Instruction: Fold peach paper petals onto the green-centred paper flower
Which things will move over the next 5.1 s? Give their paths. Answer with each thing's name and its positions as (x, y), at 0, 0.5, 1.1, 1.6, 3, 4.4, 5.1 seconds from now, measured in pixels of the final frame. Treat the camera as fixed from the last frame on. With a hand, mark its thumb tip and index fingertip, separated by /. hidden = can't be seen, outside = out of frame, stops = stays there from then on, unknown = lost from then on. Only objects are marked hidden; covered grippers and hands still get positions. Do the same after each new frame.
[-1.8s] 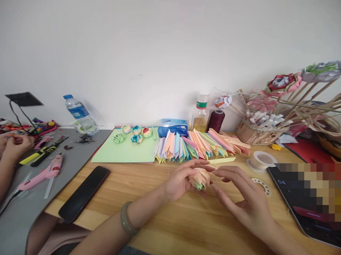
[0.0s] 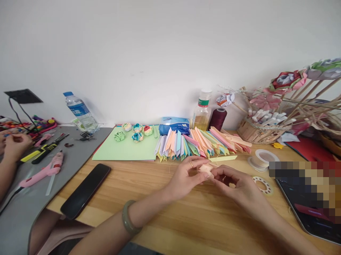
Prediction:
left hand: (209, 176)/(211, 162) (209, 184)/(212, 161) (213, 184)/(212, 159) (211, 180)/(211, 158) (208, 173)/(210, 158) (205, 173)/(209, 157) (204, 172)/(209, 157)
right hand: (211, 177)/(208, 180) (210, 177)/(213, 181) (212, 175)/(215, 180) (214, 173)/(212, 174) (209, 176)/(205, 177) (206, 175)/(201, 174) (207, 173)/(202, 174)

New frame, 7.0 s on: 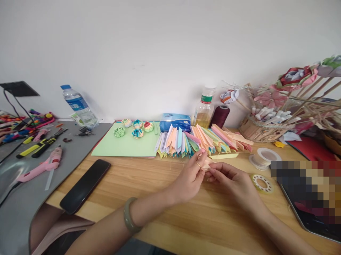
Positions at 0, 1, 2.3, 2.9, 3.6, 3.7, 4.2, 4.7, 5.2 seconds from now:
peach paper flower with green centre: (206, 164) (208, 169) (208, 169) (208, 170) (208, 172) (208, 172) (206, 182) (206, 187) (205, 187)
left hand: (206, 171)/(209, 151) (211, 170)/(213, 158) (209, 170)/(215, 159) (210, 170)/(215, 159) (208, 167)/(213, 157) (207, 165)/(212, 157) (205, 161)/(214, 173) (207, 163)/(217, 189) (205, 164)/(221, 189)
right hand: (210, 169)/(206, 170) (212, 171)/(209, 176) (208, 174)/(210, 178) (208, 174)/(210, 178) (220, 160)/(218, 174) (219, 166)/(217, 168) (212, 176)/(213, 178) (210, 175)/(211, 182) (212, 174)/(209, 179)

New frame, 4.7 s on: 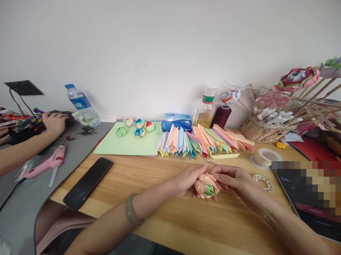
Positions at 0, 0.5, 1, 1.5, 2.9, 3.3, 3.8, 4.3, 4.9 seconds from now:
peach paper flower with green centre: (207, 186) (206, 185) (211, 172) (212, 176) (210, 164) (209, 163) (209, 168) stops
left hand: (208, 163)/(218, 188) (206, 163)/(222, 188) (202, 159)/(212, 160) (204, 159)/(213, 173) (216, 181)/(213, 154) (216, 176)/(207, 153) (221, 186)/(214, 160) (219, 186)/(212, 161) (220, 187)/(211, 161)
right hand: (211, 174)/(212, 181) (213, 173)/(210, 178) (208, 181)/(207, 160) (222, 184)/(207, 163) (221, 171)/(211, 160) (219, 171)/(219, 162) (217, 173)/(216, 167) stops

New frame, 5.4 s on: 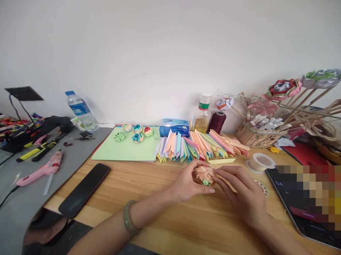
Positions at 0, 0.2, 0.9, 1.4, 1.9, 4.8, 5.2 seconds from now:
peach paper flower with green centre: (205, 176) (205, 176) (204, 176) (208, 177) (207, 179) (203, 170) (203, 166)
left hand: (217, 194)/(208, 168) (218, 195)/(208, 169) (218, 194)/(207, 168) (204, 168)/(209, 165) (205, 169)/(209, 169) (197, 161)/(204, 162) (198, 162)/(202, 156)
right hand: (218, 177)/(213, 173) (217, 178)/(211, 173) (215, 174)/(211, 176) (217, 174)/(214, 179) (284, 188)/(310, 172) unknown

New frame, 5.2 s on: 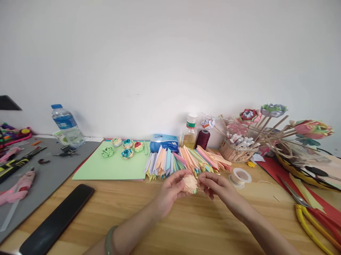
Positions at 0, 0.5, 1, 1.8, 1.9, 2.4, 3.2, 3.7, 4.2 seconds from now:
peach paper flower with green centre: (190, 184) (194, 188) (193, 190) (191, 190) (190, 190) (188, 188) (188, 185) stops
left hand: (186, 180)/(190, 173) (192, 185)/(195, 179) (194, 193)/(196, 188) (193, 193)/(194, 192) (192, 193)/(194, 192) (191, 195)/(197, 195) (190, 193)/(194, 193) (190, 192)/(194, 192) (190, 190)/(187, 172)
right hand: (198, 176)/(201, 187) (201, 181)/(204, 192) (198, 189)/(197, 193) (196, 193)/(195, 196) (195, 193)/(195, 196) (195, 191)/(196, 197) (196, 189)/(193, 187) (193, 186)/(193, 194) (194, 187)/(195, 192)

